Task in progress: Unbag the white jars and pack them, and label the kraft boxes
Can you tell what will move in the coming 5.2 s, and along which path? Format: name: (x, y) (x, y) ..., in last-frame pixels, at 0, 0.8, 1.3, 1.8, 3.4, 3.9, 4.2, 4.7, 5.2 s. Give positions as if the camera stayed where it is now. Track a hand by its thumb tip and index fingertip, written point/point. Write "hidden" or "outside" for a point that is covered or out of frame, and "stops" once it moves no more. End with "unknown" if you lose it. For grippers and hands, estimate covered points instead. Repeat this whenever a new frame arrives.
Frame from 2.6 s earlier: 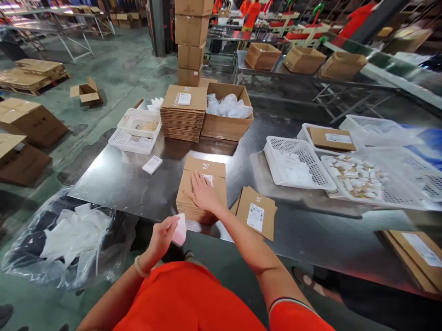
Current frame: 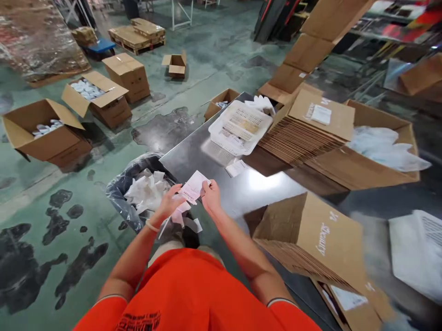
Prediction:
strip of shipping labels: (181, 208) (172, 200) (188, 195) (204, 190) (330, 290) (283, 274) (288, 264) (306, 278) (287, 283)
white paper slip: (195, 185) (209, 178) (229, 156) (244, 138) hidden hidden hidden hidden hidden
flat kraft box: (330, 241) (330, 241) (330, 241) (330, 241) (330, 241) (330, 241) (324, 242) (422, 315) outside
white shipping label: hidden hidden hidden hidden (365, 270) (354, 251) (329, 249) (423, 326) outside
left hand: (186, 199)/(185, 193) (169, 183)/(168, 187) unknown
right hand: (202, 178)/(204, 185) (219, 177)/(219, 181) (234, 161)/(231, 164) (247, 138)/(249, 138) (358, 248)/(357, 251) (313, 238)/(320, 220) (337, 240)/(346, 230) outside (309, 305)/(300, 291)

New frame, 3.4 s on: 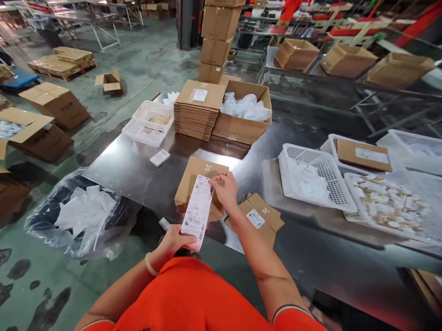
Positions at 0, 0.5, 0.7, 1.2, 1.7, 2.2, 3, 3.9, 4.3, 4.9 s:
strip of shipping labels: (195, 219) (171, 223) (176, 214) (182, 218) (166, 228) (180, 229) (181, 238) (181, 220) (167, 224) (190, 223)
flat kraft box: (202, 184) (202, 184) (202, 187) (268, 210) (257, 223) (257, 223) (257, 223) hidden hidden hidden
white shipping label: (201, 193) (206, 183) (202, 190) (268, 217) (254, 225) (254, 225) (254, 225) hidden hidden hidden
white shipping label: hidden hidden hidden hidden hidden (180, 227) (202, 191) (260, 230) stops
left hand: (200, 241)/(198, 235) (176, 225)/(176, 229) (177, 207)/(178, 198) (185, 229)/(185, 218) (155, 209)/(151, 203) (188, 233)/(184, 222) (182, 236)/(180, 236) (181, 226)/(181, 210) (150, 201)/(147, 198) (193, 242)/(192, 231)
right hand: (210, 181)/(211, 183) (192, 187)/(196, 172) (211, 182)/(219, 173) (284, 228)/(287, 223) (177, 236)/(179, 230) (187, 229)/(184, 232) (205, 180)/(215, 166) (204, 233)/(208, 219) (173, 231)/(177, 222) (204, 206)/(203, 210)

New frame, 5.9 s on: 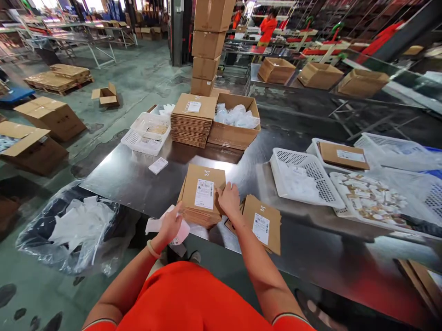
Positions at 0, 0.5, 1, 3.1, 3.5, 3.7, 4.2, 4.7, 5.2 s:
strip of shipping labels: (188, 227) (185, 228) (172, 232) (184, 226) (175, 239) (178, 240) (195, 222) (190, 228) (186, 232)
flat kraft box: (204, 190) (262, 223) (255, 223) hidden hidden hidden hidden hidden hidden
white shipping label: (204, 194) (258, 218) (253, 228) hidden hidden hidden hidden hidden hidden
white shipping label: hidden hidden hidden hidden (174, 234) (177, 232) (199, 202) (198, 196) (210, 197)
right hand: (218, 187)/(225, 182) (238, 214)/(246, 208) (177, 231)/(180, 227) (191, 245)/(192, 236) (179, 233)/(180, 225) (181, 232)/(181, 232) (208, 195)/(207, 198) (197, 191)/(202, 177) (229, 195)/(230, 192)

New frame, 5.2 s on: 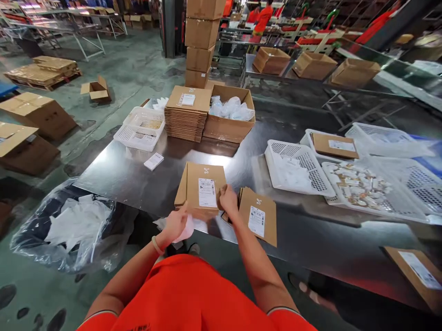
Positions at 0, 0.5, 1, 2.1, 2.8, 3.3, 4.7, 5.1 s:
strip of shipping labels: (182, 228) (184, 228) (170, 236) (170, 229) (188, 227) (171, 220) (172, 229) (184, 227)
flat kraft box: (206, 188) (259, 218) (259, 218) (259, 218) (259, 218) hidden hidden hidden
flat kraft box: hidden (199, 189) (199, 189) (199, 189) (229, 194) (259, 213) stops
flat kraft box: hidden hidden hidden hidden (197, 187) (197, 187) (197, 187) (206, 188)
white shipping label: (207, 192) (257, 221) (257, 221) (257, 221) (257, 221) hidden hidden hidden
white shipping label: hidden hidden (169, 234) (200, 188) (228, 200) (256, 216) stops
white shipping label: hidden hidden hidden hidden hidden hidden (201, 188) (208, 194)
left hand: (189, 216)/(188, 205) (182, 225)/(179, 207) (176, 236)/(171, 226) (173, 219)/(173, 222) (190, 216)/(190, 209) (168, 211)/(160, 201) (173, 220)/(174, 222) (189, 215)/(189, 206)
right hand: (225, 189)/(226, 187) (194, 236)/(195, 230) (171, 226)/(174, 228) (189, 190)/(193, 177) (249, 202)/(246, 197) (178, 234)/(181, 235) (184, 192)/(189, 180) (226, 193)/(226, 190)

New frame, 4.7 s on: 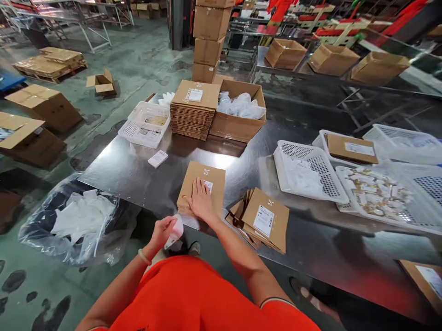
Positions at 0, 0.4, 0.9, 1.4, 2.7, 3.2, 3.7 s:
strip of shipping labels: (175, 230) (187, 228) (186, 226) (175, 234) (175, 224) (183, 227) (168, 217)
flat kraft box: (202, 188) (212, 189) (269, 222) (269, 222) (269, 222) (269, 222) hidden
flat kraft box: hidden hidden (202, 190) (202, 190) (202, 190) (247, 197) (260, 216)
white shipping label: (206, 188) (213, 194) (265, 223) (265, 223) (265, 223) hidden hidden
white shipping label: hidden hidden hidden (171, 229) (200, 194) (246, 205) (258, 221)
left hand: (176, 221)/(177, 222) (193, 216)/(193, 207) (185, 223)/(183, 209) (177, 231)/(174, 219) (177, 218)/(176, 212) (188, 218)/(188, 210) (163, 206)/(151, 194)
right hand: (189, 192)/(194, 179) (233, 195)/(232, 191) (197, 235)/(200, 227) (178, 228)/(178, 221) (193, 192)/(199, 180) (265, 205)/(263, 203) (175, 235)/(177, 233)

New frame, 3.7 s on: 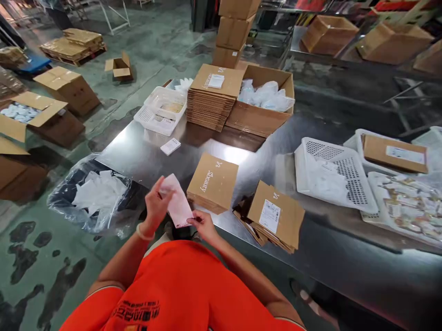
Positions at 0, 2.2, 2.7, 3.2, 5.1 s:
strip of shipping labels: (177, 201) (198, 211) (183, 213) (199, 212) (186, 215)
flat kraft box: (213, 180) (284, 214) (284, 213) (284, 213) hidden
white shipping label: hidden hidden hidden (202, 208) (293, 219)
left hand: (174, 191)/(162, 178) (199, 216)/(199, 202) (180, 204)/(177, 195) (203, 220)/(203, 214) (193, 217)/(189, 205)
right hand: (183, 219)/(185, 218) (253, 208)/(261, 201) (189, 211)/(191, 209) (210, 199)/(208, 203) (189, 210)/(192, 209)

